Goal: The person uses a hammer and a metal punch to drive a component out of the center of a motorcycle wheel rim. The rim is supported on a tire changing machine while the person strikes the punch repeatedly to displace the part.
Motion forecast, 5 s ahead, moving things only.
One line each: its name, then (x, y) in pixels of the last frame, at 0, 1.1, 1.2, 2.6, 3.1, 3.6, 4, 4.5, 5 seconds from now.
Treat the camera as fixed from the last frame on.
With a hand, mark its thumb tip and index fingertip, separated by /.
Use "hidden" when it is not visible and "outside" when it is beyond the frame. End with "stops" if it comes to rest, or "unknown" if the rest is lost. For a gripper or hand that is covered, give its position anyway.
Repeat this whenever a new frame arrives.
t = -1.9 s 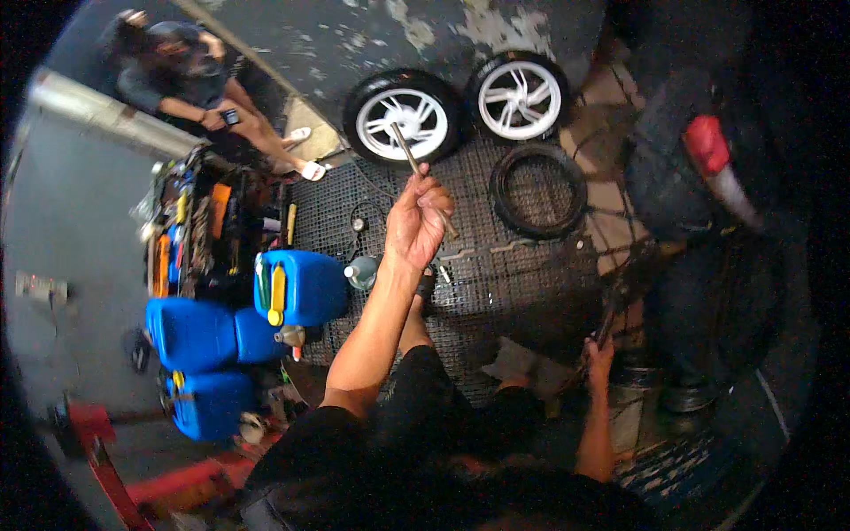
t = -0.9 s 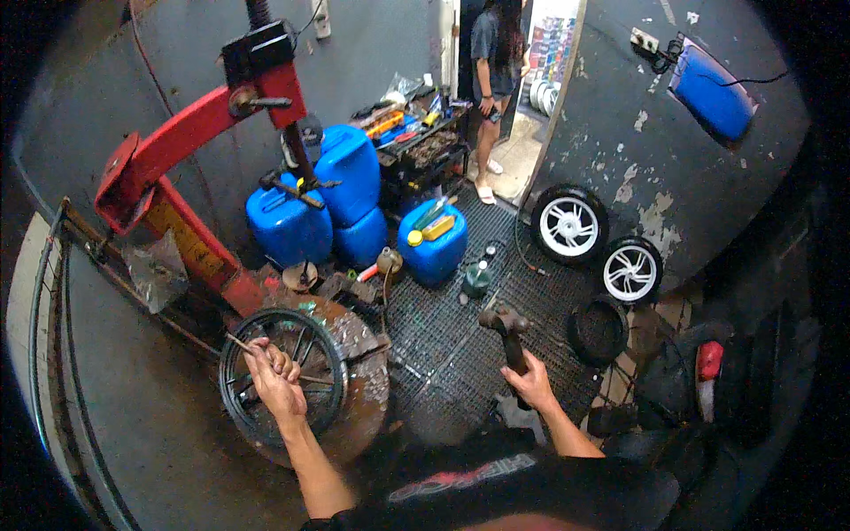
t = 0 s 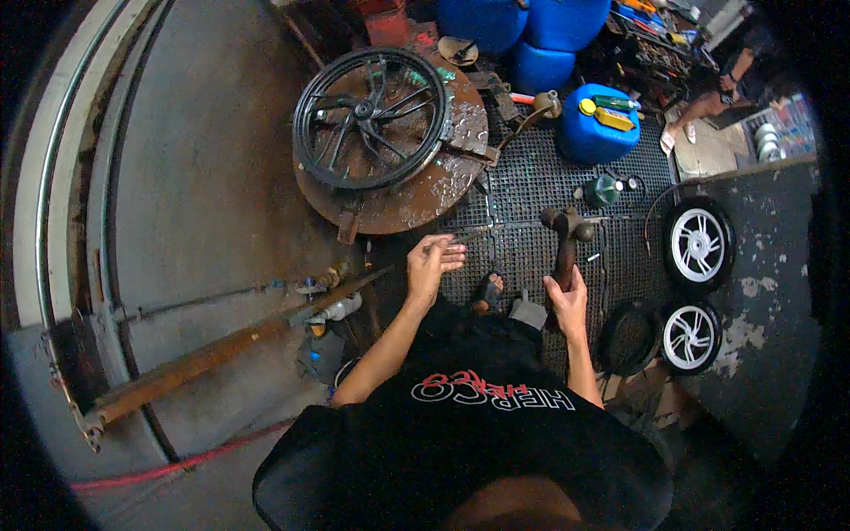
ball-peen hammer: (566, 252) (470, 233) (468, 232) (434, 221) (436, 222) (438, 223) (431, 222) (456, 241) (467, 231)
long metal punch rod: (458, 238) (425, 222) (425, 223) (423, 224) (423, 224) (422, 226) (423, 224) (423, 232) (418, 221)
left hand: (441, 235)/(452, 238) (422, 244)/(433, 255) (422, 245)/(433, 256) (420, 240)/(428, 242) stops
right hand: (548, 276)/(556, 264) (471, 260)/(480, 249) (468, 259)/(477, 247) (439, 244)/(444, 229) (440, 246)/(445, 229) (440, 247)/(443, 230) (438, 249)/(442, 232) (452, 269)/(454, 242) (462, 265)/(472, 242)

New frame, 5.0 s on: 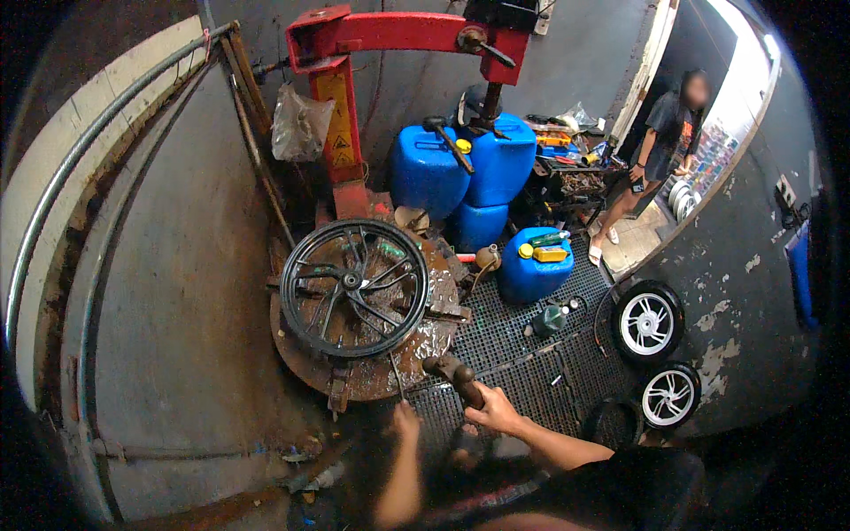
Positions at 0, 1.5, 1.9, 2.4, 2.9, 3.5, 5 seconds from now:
ball-peen hammer: (464, 382) (529, 360) (506, 351) (486, 347) (486, 335) (484, 282) (380, 191)
long metal punch rod: (400, 385) (326, 269) (337, 270) (352, 271) (340, 263) (338, 265) (360, 278)
left hand: (405, 400)/(411, 407) (310, 243)/(316, 265) (339, 253)/(345, 269) (354, 255)/(357, 264) (346, 248)/(352, 262) (341, 255)/(350, 263) (371, 270)/(367, 267)
right hand: (465, 412)/(469, 391) (517, 385)/(521, 371) (492, 377)/(500, 361) (474, 372)/(489, 357) (475, 364)/(486, 347) (472, 308)/(484, 287) (396, 235)/(390, 226)

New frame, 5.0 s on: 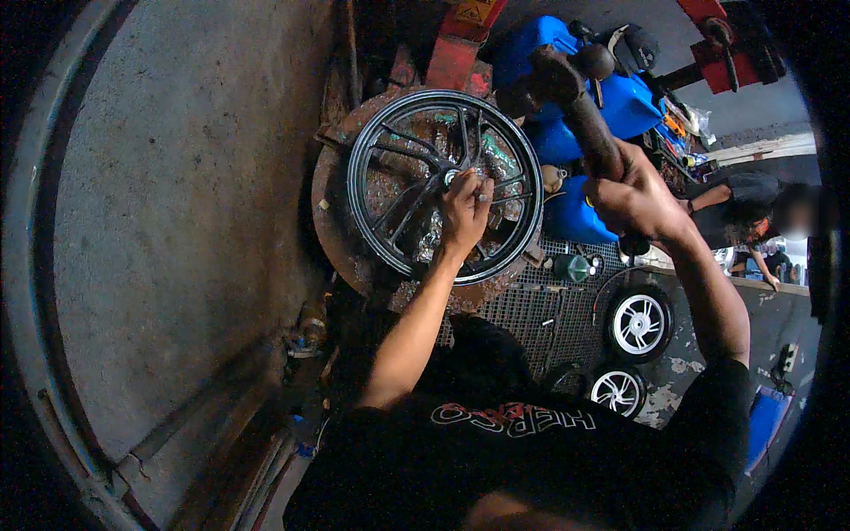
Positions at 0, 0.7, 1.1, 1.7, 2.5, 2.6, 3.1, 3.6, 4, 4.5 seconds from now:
ball-peen hammer: (590, 130) (645, 188) (619, 244) (591, 272) (586, 264) (584, 256) (572, 196) (570, 140) (555, 209) (605, 230)
long metal punch rod: (469, 187) (469, 194) (458, 191) (452, 194) (454, 208) (454, 213) (468, 200) (472, 201) (466, 196) (468, 209)
left hand: (490, 185)/(482, 177) (491, 189)/(483, 193) (470, 182)/(466, 183) (468, 180)/(462, 187) (468, 191)/(462, 210) (477, 193)/(469, 209) (488, 184)/(478, 193) (486, 188)/(480, 194) (486, 188)/(479, 194) (484, 195)/(477, 202)
right hand: (587, 206)/(576, 179) (635, 247)/(629, 218) (601, 284)/(603, 262) (578, 301)/(586, 272) (577, 292)/(585, 259) (574, 287)/(589, 251) (575, 250)/(572, 211) (581, 213)/(563, 179) (592, 247)/(580, 209) (594, 277)/(594, 242)

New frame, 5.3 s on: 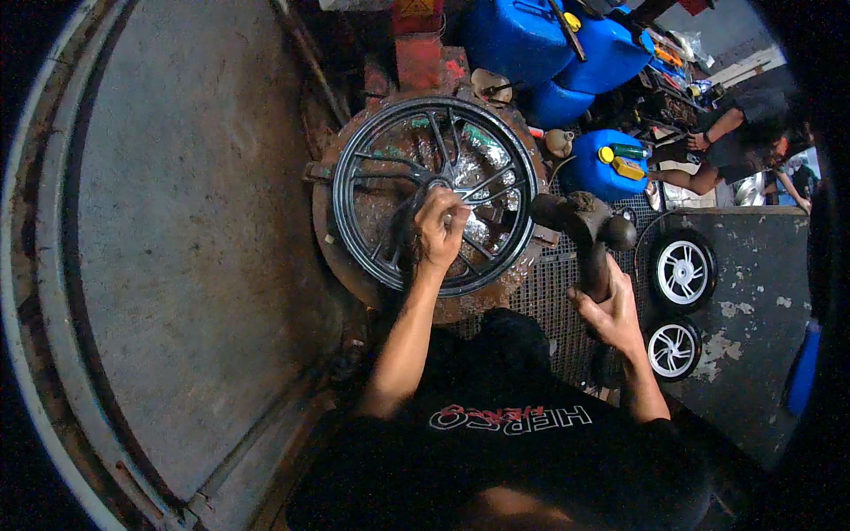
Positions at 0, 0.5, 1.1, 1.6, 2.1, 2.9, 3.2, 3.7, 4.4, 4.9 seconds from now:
ball-peen hammer: (591, 255) (505, 250) (546, 256) (649, 294) (632, 263) (607, 247) (600, 242) (591, 229) (592, 200) (513, 112)
long metal punch rod: (445, 216) (452, 201) (454, 201) (359, 201) (427, 202) (440, 201) (432, 200) (450, 179) (456, 179) (466, 178)
left hand: (461, 201)/(456, 205) (472, 192)/(466, 190) (467, 186)/(463, 194) (333, 167)/(363, 191) (392, 184)/(400, 214) (428, 179)/(438, 204) (440, 172)/(446, 197) (467, 156)/(460, 177) (471, 164)/(466, 183) (481, 177)/(471, 183)
right hand: (575, 295)/(583, 259) (510, 296)/(520, 261) (520, 306)/(536, 272) (602, 320)/(619, 304) (607, 287)/(617, 269) (589, 278)/(597, 257) (585, 276)/(595, 257) (576, 272)/(591, 240) (586, 255)/(601, 205) (554, 156)/(534, 130)

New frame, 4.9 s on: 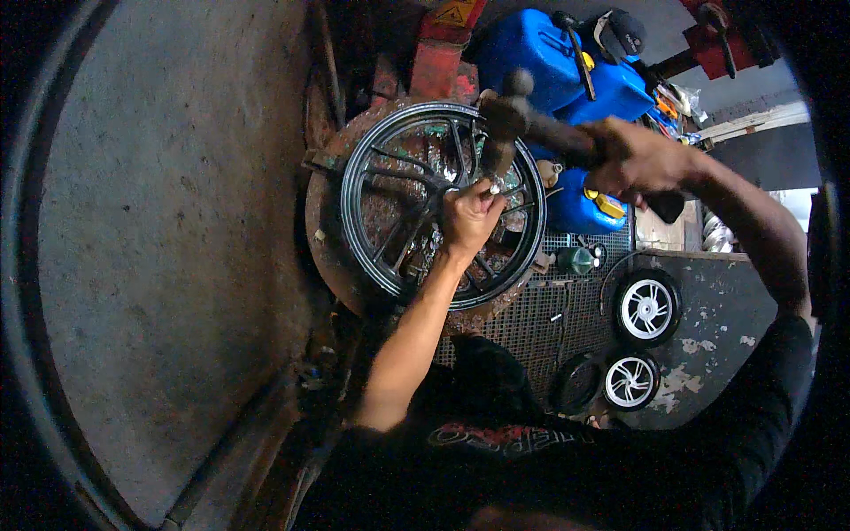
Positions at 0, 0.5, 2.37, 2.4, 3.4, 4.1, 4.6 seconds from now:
ball-peen hammer: (564, 137) (584, 111) (619, 268) (618, 269) (609, 280) (575, 251) (664, 271)
long metal punch rod: (486, 191) (487, 195) (453, 225) (453, 226) (464, 210) (484, 200) (489, 194)
left hand: (501, 192)/(491, 197) (499, 199)/(494, 197) (458, 242)/(448, 259) (461, 242)/(450, 259) (487, 194)/(470, 216) (506, 205)/(487, 212) (506, 197)/(489, 206)
right hand: (597, 184)/(577, 157) (609, 164)/(588, 131) (597, 293)/(605, 281) (597, 293)/(604, 281) (581, 312)/(594, 283) (552, 304)/(575, 265) (569, 291)/(591, 268)

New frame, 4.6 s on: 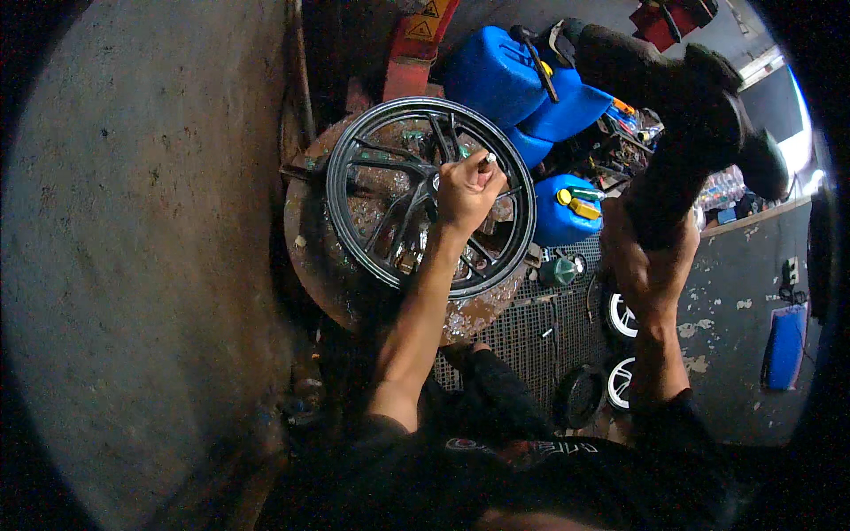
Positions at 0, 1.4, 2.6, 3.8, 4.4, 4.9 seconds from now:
ball-peen hammer: (675, 166) (708, 225) (606, 258) (622, 333) (610, 333) (608, 336)
long metal punch rod: (483, 165) (429, 122) (355, 200) (565, 224) (553, 264) (561, 274)
left hand: (501, 166)/(486, 176) (459, 111)/(456, 128) (292, 178)/(325, 200) (583, 237)/(565, 234) (575, 282)/(558, 278) (581, 299)/(571, 293)
right hand: (593, 220)/(608, 188) (659, 246)/(672, 219) (589, 283)/(596, 266) (618, 345)/(622, 338) (610, 341)/(611, 337) (608, 349)/(611, 342)

